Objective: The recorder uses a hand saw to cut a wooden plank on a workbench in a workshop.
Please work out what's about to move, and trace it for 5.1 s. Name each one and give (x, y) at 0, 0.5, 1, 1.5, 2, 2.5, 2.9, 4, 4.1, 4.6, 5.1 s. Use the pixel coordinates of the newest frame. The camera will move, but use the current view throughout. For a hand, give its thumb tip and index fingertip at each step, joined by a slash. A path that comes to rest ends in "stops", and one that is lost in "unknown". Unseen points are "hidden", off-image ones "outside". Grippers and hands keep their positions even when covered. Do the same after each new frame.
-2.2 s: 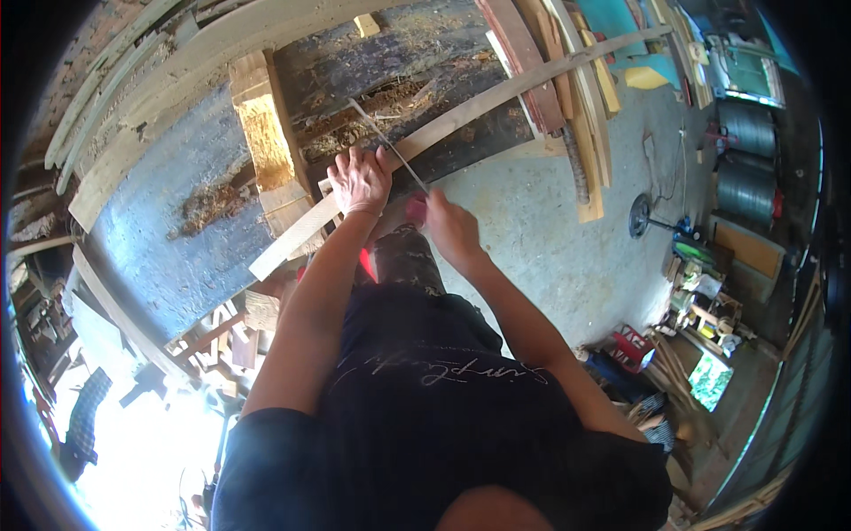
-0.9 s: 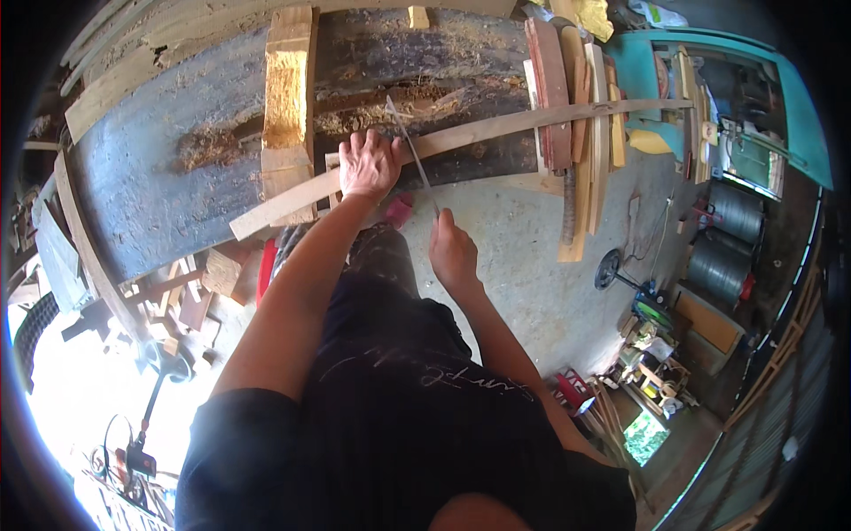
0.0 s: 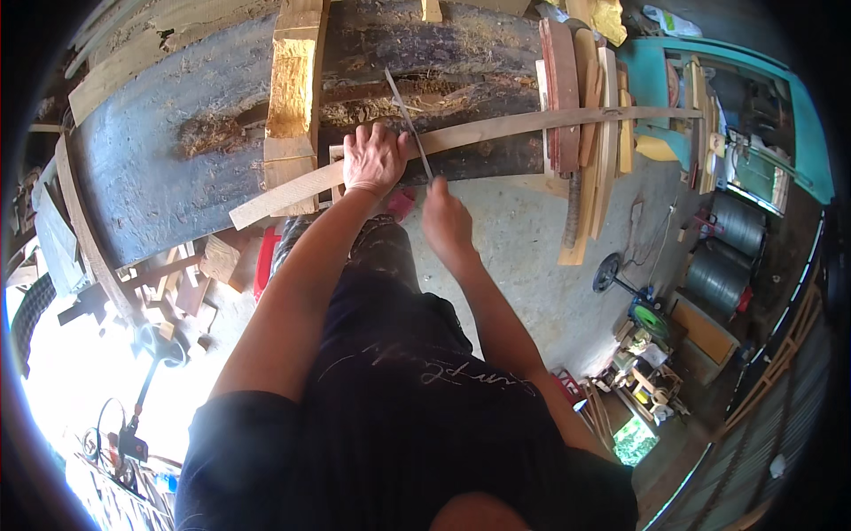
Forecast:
thin metal hand saw: (414, 133) (417, 119) (408, 129) (496, 252) (489, 229) (500, 218) (518, 205) (426, 144) (418, 145) (412, 148) (404, 136)
long narrow wooden plank: (481, 130) (494, 132) (486, 131) (497, 127) (536, 118) (528, 114) (499, 119) (498, 133) (499, 135) (499, 133) (511, 128)
left hand: (404, 138)/(389, 144) (409, 140)/(393, 146) (404, 140)/(389, 146) (413, 144)/(394, 138) (408, 133)/(394, 130) (397, 128)/(384, 119) (403, 156)/(392, 128) (400, 171)/(399, 142) (403, 166)/(401, 142) (403, 142)/(390, 145) (393, 136)/(379, 136)
right hand: (429, 192)/(436, 194) (426, 178)/(435, 177) (427, 192)/(432, 190) (488, 301)/(489, 305) (479, 284)/(482, 288) (494, 272)/(497, 275) (511, 260)/(512, 265) (433, 207)/(437, 210) (430, 207)/(434, 209) (423, 207)/(429, 211) (422, 195)/(425, 193)

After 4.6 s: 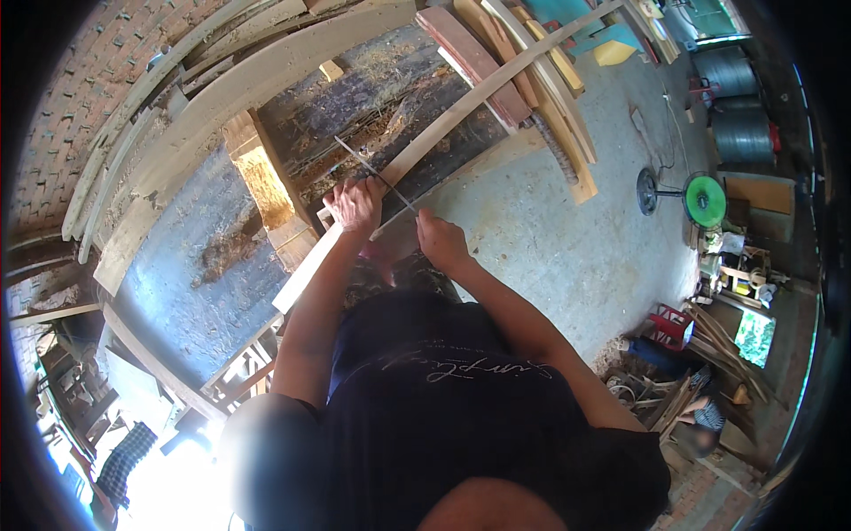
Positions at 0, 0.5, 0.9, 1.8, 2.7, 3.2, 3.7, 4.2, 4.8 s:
right hand: (418, 221)/(426, 222) (410, 212)/(413, 209) (410, 212)/(410, 212) (416, 206)/(417, 206) (410, 198)/(414, 199) (407, 196)/(410, 197) (418, 207)/(420, 207) (412, 204)/(414, 202) (412, 203)/(414, 202)

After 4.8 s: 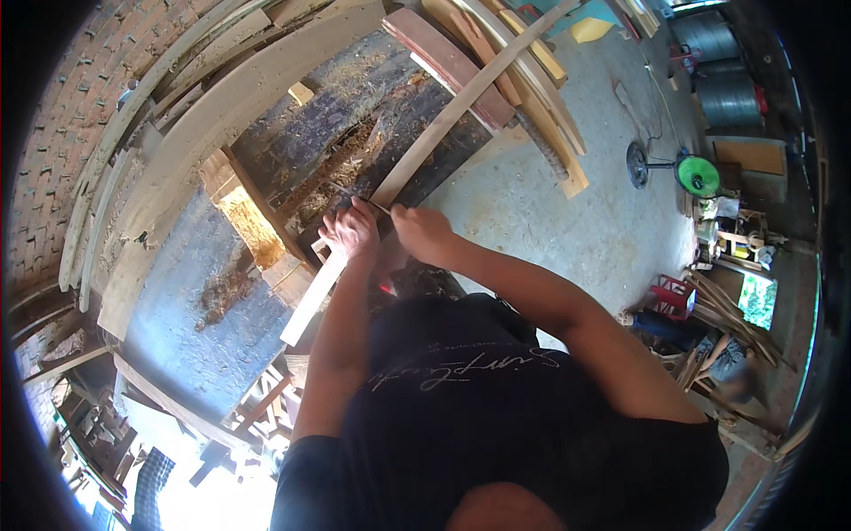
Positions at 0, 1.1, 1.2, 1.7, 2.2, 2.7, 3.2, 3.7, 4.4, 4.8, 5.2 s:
thin metal hand saw: (367, 200) (369, 198) (376, 205) (386, 204) (369, 181) (370, 193) (386, 207) (376, 198) (353, 184) (373, 202) (376, 201)
right hand: (403, 224)/(405, 221) (403, 223)/(405, 220) (418, 231)/(419, 229) (428, 238)/(437, 234) (411, 218)/(418, 215) (414, 232)/(421, 225) (424, 239)/(431, 238) (417, 234)/(420, 228) (390, 218)/(397, 212) (415, 237)/(419, 232) (417, 237)/(422, 235)

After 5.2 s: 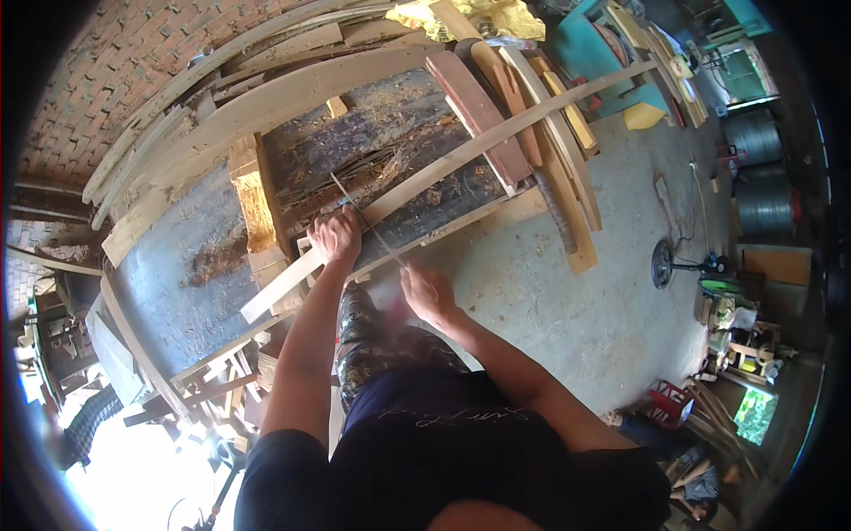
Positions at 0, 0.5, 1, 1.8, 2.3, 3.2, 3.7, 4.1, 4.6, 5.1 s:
thin metal hand saw: (371, 227) (363, 231) (349, 203) (357, 210) (351, 199) (356, 213) (374, 231) (375, 232) (363, 215) (354, 194)
right hand: (400, 272)/(407, 272) (392, 272)/(394, 270) (386, 257)/(389, 255) (389, 262)/(394, 261) (382, 248)/(387, 246) (391, 260)/(395, 258) (400, 271)/(405, 269) (402, 273)/(407, 273) (396, 261)/(401, 259) (384, 246)/(391, 245)

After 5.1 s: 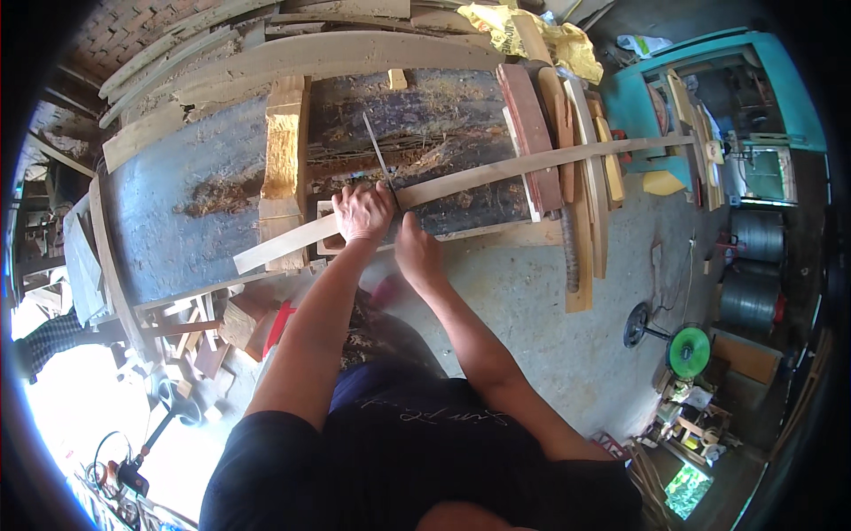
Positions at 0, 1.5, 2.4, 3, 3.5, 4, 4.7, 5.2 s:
thin metal hand saw: (386, 170) (388, 173) (395, 216) (379, 174) (384, 182) (387, 215) (368, 184) (381, 220)
long narrow wooden plank: (473, 177) (472, 175) (465, 173) (471, 172) (465, 177) (459, 176) stops
left hand: (379, 184)/(370, 200) (377, 178)/(370, 196) (369, 179)/(363, 198) (371, 179)/(360, 198) (370, 182)/(360, 200) (368, 181)/(358, 201) stops
right hand: (400, 231)/(407, 232) (407, 232)/(410, 230) (412, 263)/(420, 264) (398, 238)/(401, 235) (395, 249)/(398, 251) (402, 270)/(403, 274) (390, 245)/(394, 248) (399, 265)/(401, 265)

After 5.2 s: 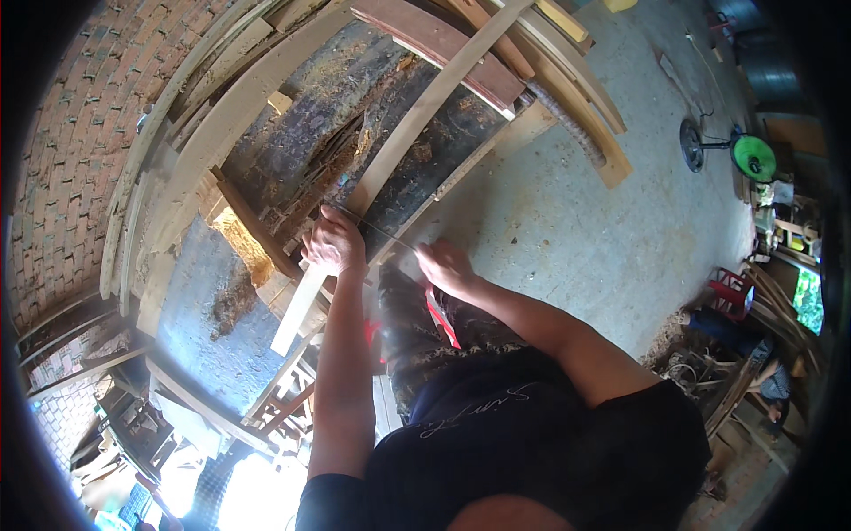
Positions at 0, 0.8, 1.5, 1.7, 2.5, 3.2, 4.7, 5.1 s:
thin metal hand saw: (367, 224) (365, 227) (323, 206) (348, 220) (359, 217) (391, 242) (343, 206) (343, 207)
right hand: (412, 252)/(413, 252) (411, 257)/(414, 257) (391, 246)/(392, 245) (410, 260)/(411, 259) (410, 256)/(414, 259) (422, 262)/(424, 261) (393, 240)/(393, 240) (398, 243)/(399, 241)

